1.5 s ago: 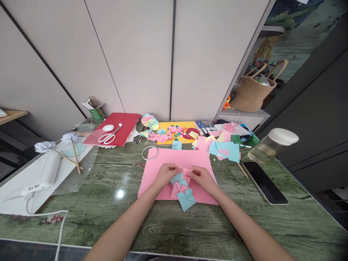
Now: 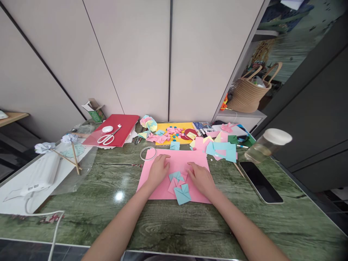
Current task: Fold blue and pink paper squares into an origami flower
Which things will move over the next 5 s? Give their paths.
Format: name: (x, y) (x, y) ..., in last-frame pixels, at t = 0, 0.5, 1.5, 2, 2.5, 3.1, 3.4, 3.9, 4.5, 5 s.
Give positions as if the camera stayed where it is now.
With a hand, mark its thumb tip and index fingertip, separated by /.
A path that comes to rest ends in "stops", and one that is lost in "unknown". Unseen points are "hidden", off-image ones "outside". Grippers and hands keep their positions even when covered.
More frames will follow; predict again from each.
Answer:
pink and blue origami chain: (179, 186) (179, 186) (179, 186) (179, 186) (179, 186) (179, 186) (179, 186) (179, 186) (183, 180) (184, 178)
thin white tape roll: (148, 154) (148, 154) (145, 154) (181, 159) (180, 160) (179, 162) (180, 162) (149, 154) stops
left hand: (169, 163)/(172, 159) (174, 150)/(174, 147) (152, 159)/(155, 158) (185, 172)/(190, 166) (186, 170)/(189, 165) (186, 172)/(187, 169) (189, 177)/(191, 175) (156, 158)/(159, 155) (186, 172)/(183, 170) (188, 172)/(181, 173)
right hand: (189, 169)/(187, 169) (192, 168)/(190, 165) (200, 164)/(197, 155) (196, 167)/(190, 158) (197, 166)/(192, 164) (193, 169)/(190, 169) (193, 169)/(193, 169) (188, 174)/(188, 161) (194, 174)/(199, 160) (192, 171)/(202, 151)

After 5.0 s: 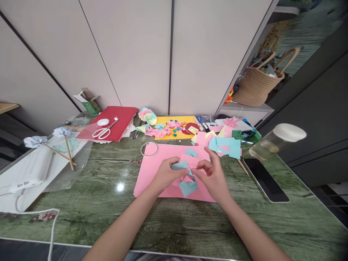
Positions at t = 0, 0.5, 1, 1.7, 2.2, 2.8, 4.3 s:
pink and blue origami chain: (186, 178) (189, 181) (192, 183) (193, 182) (193, 182) (196, 184) (189, 184)
left hand: (190, 171)/(182, 171) (191, 172)/(188, 165) (191, 172)/(193, 168) (191, 172)/(192, 173) (190, 172)/(191, 173) (190, 175)/(190, 175) (187, 172)/(183, 165)
right hand: (195, 169)/(206, 148) (197, 168)/(201, 149) (194, 170)/(205, 147) (197, 169)/(192, 170) (202, 171)/(192, 171) (206, 172)/(194, 171) (198, 171)/(190, 170)

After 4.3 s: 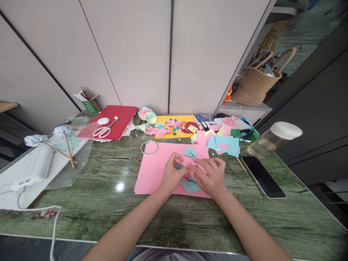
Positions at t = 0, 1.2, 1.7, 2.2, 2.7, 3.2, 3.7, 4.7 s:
pink and blue origami chain: (188, 178) (187, 173) (190, 173) (189, 171) (184, 178) (188, 179) (190, 175) (190, 172)
left hand: (187, 169)/(182, 163) (188, 162)/(185, 155) (189, 164)/(190, 163) (187, 164)/(188, 164) (184, 171)/(187, 170) (188, 172)/(189, 172) (188, 169)/(186, 169) (191, 169)/(193, 165)
right hand: (198, 168)/(189, 167) (191, 163)/(196, 171) (191, 164)/(196, 170) (188, 164)/(194, 170) (188, 166)/(193, 173) (189, 167)/(195, 173) (195, 169)/(191, 168) (193, 169)/(192, 168)

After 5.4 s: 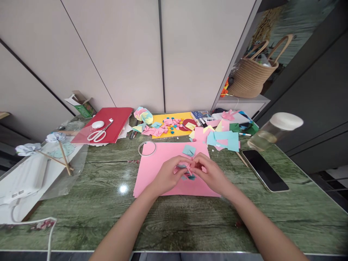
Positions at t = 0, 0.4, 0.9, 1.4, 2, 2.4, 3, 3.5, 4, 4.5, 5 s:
left hand: (189, 168)/(194, 164) (188, 167)/(191, 162) (188, 169)/(194, 166) (186, 168)/(193, 166) (185, 170)/(189, 172) (185, 169)/(189, 172) (186, 170)/(189, 172) (185, 169)/(189, 171) (186, 168)/(191, 168) (183, 165)/(186, 163) (178, 164)/(178, 164)
right hand: (192, 168)/(193, 171) (192, 166)/(191, 166) (192, 167)/(193, 170) (193, 166)/(191, 165) (194, 168)/(189, 167) (193, 169)/(189, 168) (193, 170)/(189, 169) (194, 169)/(189, 167) (194, 168)/(190, 168) (227, 143)/(225, 142) (206, 149)/(204, 143)

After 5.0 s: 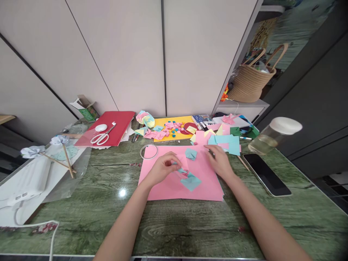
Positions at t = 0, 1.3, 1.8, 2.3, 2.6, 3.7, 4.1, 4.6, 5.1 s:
pink and blue origami chain: (186, 175) (187, 179) (192, 183) stops
folded blue paper unit: (191, 154) (192, 159) (193, 162) stops
left hand: (180, 167)/(180, 167) (182, 169)/(182, 168) (186, 175)/(186, 173) stops
right hand: (208, 152)/(205, 146) (198, 161)/(193, 160) (200, 167)/(194, 164) (200, 167)/(195, 165) (200, 168)/(195, 165) (198, 168)/(193, 155) (197, 167)/(194, 155) (196, 168)/(195, 155) (196, 170)/(193, 160)

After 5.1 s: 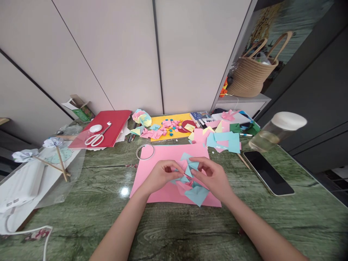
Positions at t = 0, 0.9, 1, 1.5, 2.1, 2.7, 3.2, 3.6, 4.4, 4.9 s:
right hand: (193, 171)/(190, 161) (194, 170)/(192, 168) (194, 170)/(192, 169) (194, 170)/(192, 169) (194, 170)/(192, 168) (192, 170)/(192, 162) (190, 172)/(190, 164) (189, 175)/(188, 161) (189, 174)/(190, 157) (191, 170)/(193, 175)

